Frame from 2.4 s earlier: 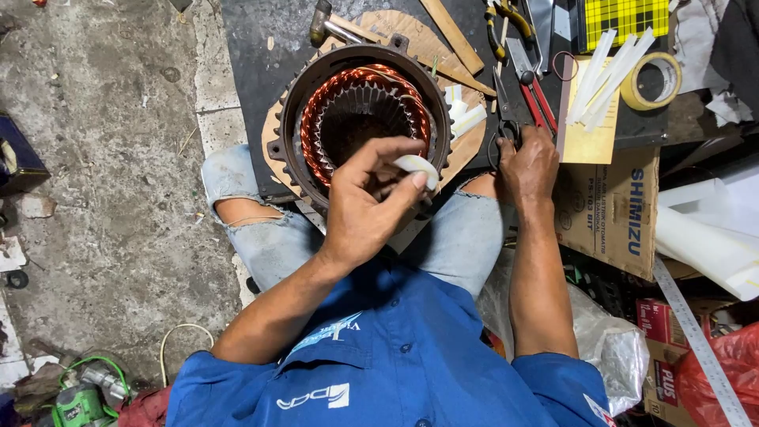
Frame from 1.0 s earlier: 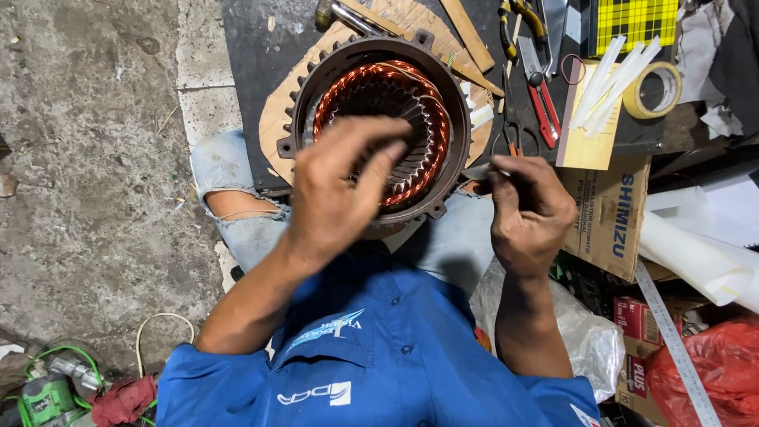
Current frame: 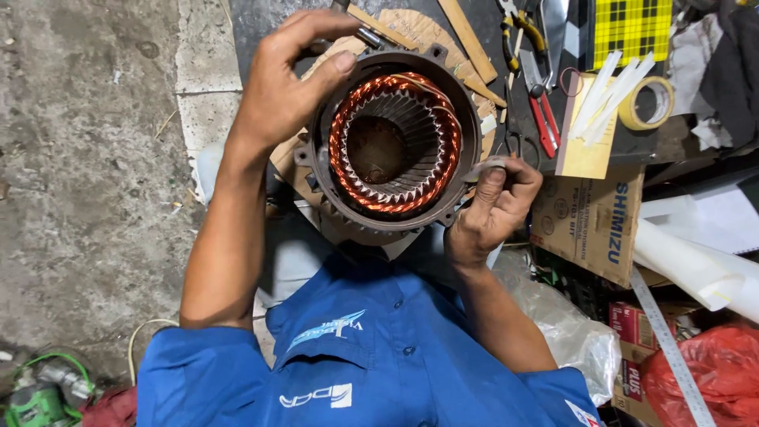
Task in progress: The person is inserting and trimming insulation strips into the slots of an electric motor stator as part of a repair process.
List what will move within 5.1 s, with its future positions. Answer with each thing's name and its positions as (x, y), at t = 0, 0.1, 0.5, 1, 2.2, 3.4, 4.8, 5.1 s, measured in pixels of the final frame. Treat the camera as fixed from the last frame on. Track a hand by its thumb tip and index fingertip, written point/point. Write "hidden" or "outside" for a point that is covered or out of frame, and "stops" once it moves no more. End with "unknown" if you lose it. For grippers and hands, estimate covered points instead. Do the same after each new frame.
small white insulation piece with yellow stripe: (484, 170) (475, 177) (460, 187) (465, 176) (483, 111) hidden (447, 98) (435, 98)
left hand: (351, 60)/(356, 21) (359, 65)/(375, 33) (347, 81)/(377, 43) (337, 86)/(363, 48) (400, 80)/(393, 50) (407, 76)/(404, 41) (372, 59)/(396, 40) (393, 81)/(397, 44)
right hand: (498, 171)/(502, 167) (493, 182)/(496, 174) (474, 191)/(471, 185) (481, 177)/(478, 174) (498, 108)/(497, 103) (458, 109)/(423, 69) (457, 104)/(458, 87) (448, 95)/(448, 87)

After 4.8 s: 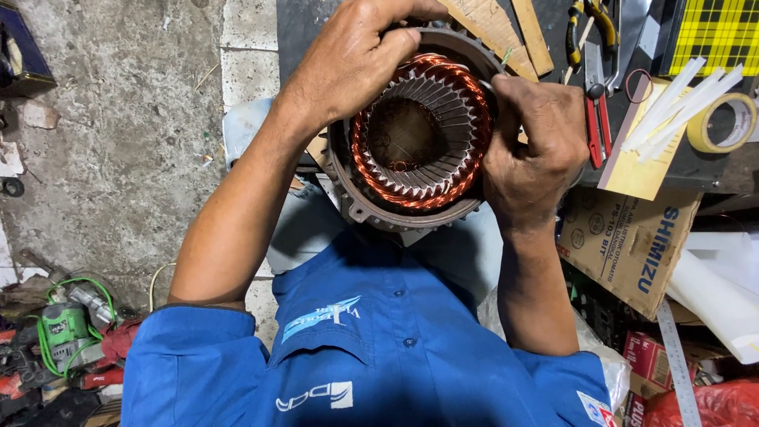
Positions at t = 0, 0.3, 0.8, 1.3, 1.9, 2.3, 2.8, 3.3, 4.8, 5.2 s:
small white insulation piece with yellow stripe: (487, 87) (474, 84) (449, 69) (443, 74) (449, 70) (452, 68) (460, 69) hidden (466, 69) (472, 71)
left hand: (409, 31)/(441, 12) (430, 60)/(442, 17) (413, 72)/(442, 18) (416, 70)/(441, 16) (407, 65)/(446, 22) (442, 63)/(448, 30) (456, 72)/(468, 23) (454, 61)/(465, 29) (458, 60)/(472, 26) (464, 58)/(471, 26)
right hand: (498, 95)/(502, 75) (490, 83)/(491, 74) (467, 54)/(461, 64) (466, 56)/(456, 65) (454, 62)/(464, 65) (472, 63)/(460, 65) (472, 91)/(467, 62) (468, 103)/(470, 61) (466, 84)/(475, 62) (469, 84)/(473, 65)

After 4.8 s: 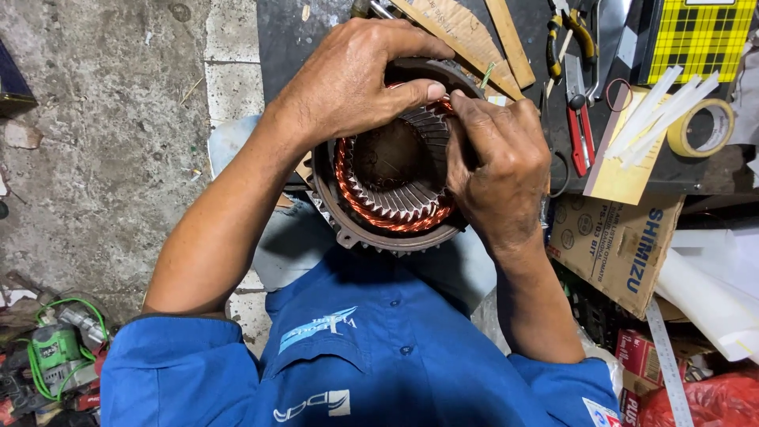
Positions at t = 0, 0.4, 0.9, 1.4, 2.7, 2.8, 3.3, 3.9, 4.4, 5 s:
electric motor stator with copper windings: (398, 154) (398, 154) (404, 157) (399, 157) (401, 157) (402, 158) (401, 157) (400, 159) (401, 155) (411, 163)
small white insulation piece with yellow stripe: (447, 97) (453, 98) (461, 100) (452, 94) hidden hidden (461, 96) (451, 95) (459, 117) (470, 150)
left hand: (439, 89)/(452, 55) (445, 86)/(451, 54) (456, 84)/(456, 45) (456, 77)/(462, 43) (453, 90)/(450, 53) (453, 87)/(453, 52) (460, 81)/(456, 50) (445, 53)/(452, 50) (433, 47)/(448, 23) (483, 158)/(483, 139)
right hand: (449, 112)/(456, 91) (451, 112)/(454, 94) (465, 123)/(479, 102) (459, 120)/(469, 90) (458, 117)/(460, 99) (460, 120)/(466, 99) (465, 122)/(473, 97) (459, 101)/(469, 89) (473, 99)/(482, 102) (575, 152)/(555, 140)

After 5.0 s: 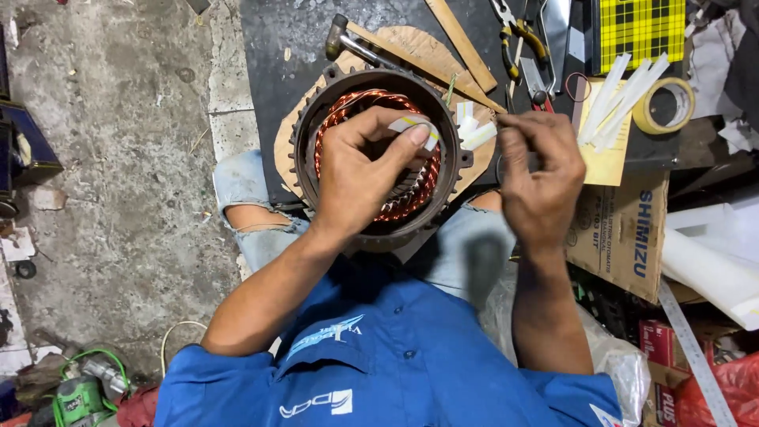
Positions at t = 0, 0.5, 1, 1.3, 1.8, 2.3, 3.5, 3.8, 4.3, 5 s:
small white insulation piece with yellow stripe: (415, 128) (398, 136) (402, 142) (425, 160) (420, 166) (423, 164) (443, 178) (451, 187) (460, 198) (432, 202)
dark metal scissors with orange-wrapped handles: (517, 138) (514, 136) (526, 191) (470, 224) (454, 217) (454, 218) (474, 225) (479, 228) (485, 233) (534, 166)
left hand: (425, 131)/(426, 119) (403, 140)/(407, 126) (415, 152)/(407, 130) (436, 170)/(426, 148) (431, 175)/(424, 155) (437, 174)/(428, 153) (458, 192)/(458, 166) (458, 203)/(463, 180) (459, 211)/(472, 192) (433, 199)/(442, 188)
right hand: (513, 124)/(498, 117) (519, 177)/(528, 169) (501, 190)/(519, 185) (433, 238)/(470, 230) (425, 229)/(460, 236) (426, 235)/(460, 238) (450, 240)/(482, 248) (453, 239)/(487, 249) (462, 249)/(495, 255) (521, 176)/(541, 187)

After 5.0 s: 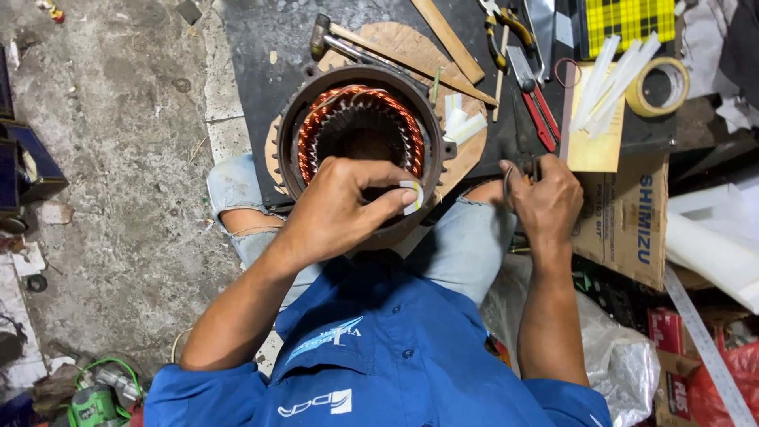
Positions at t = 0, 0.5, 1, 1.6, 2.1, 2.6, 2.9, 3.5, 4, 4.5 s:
small white insulation piece with yellow stripe: (413, 196) (383, 175) (434, 142) (394, 94) (375, 89) (368, 87) (365, 87) (359, 90) (352, 91) (350, 94)
dark metal scissors with orange-wrapped handles: (524, 157) (502, 121) (502, 121) hidden hidden hidden hidden hidden hidden hidden
left hand: (413, 193)/(422, 181) (384, 179)/(390, 174) (343, 162)/(351, 147) (358, 103)/(348, 43) (357, 107)/(350, 43) (337, 100)/(349, 45) stops
right hand: (512, 167)/(533, 177) (464, 160)/(459, 147) (445, 143)/(443, 139) (405, 94)/(407, 88) (393, 81)/(389, 77) (385, 76)/(381, 79) (381, 79)/(378, 79) (373, 81)/(371, 80) (362, 76)/(362, 78) (371, 74)/(363, 83)

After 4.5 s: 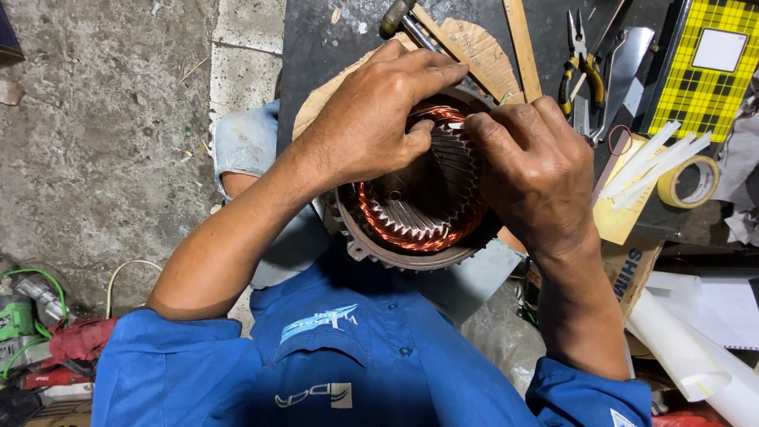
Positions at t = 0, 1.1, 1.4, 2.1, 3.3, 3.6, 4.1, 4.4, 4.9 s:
left hand: (425, 118)/(467, 64) (426, 121)/(468, 66) (425, 120)/(467, 66) (425, 122)/(468, 65) (428, 123)/(465, 64) (441, 127)/(463, 65) stops
right hand: (490, 115)/(476, 119) (469, 118)/(472, 121) (482, 114)/(474, 124) (480, 113)/(471, 119) (479, 112)/(481, 122) (476, 117)/(482, 117) (463, 113)/(473, 119) (469, 115)/(477, 119) (486, 116)/(485, 121)

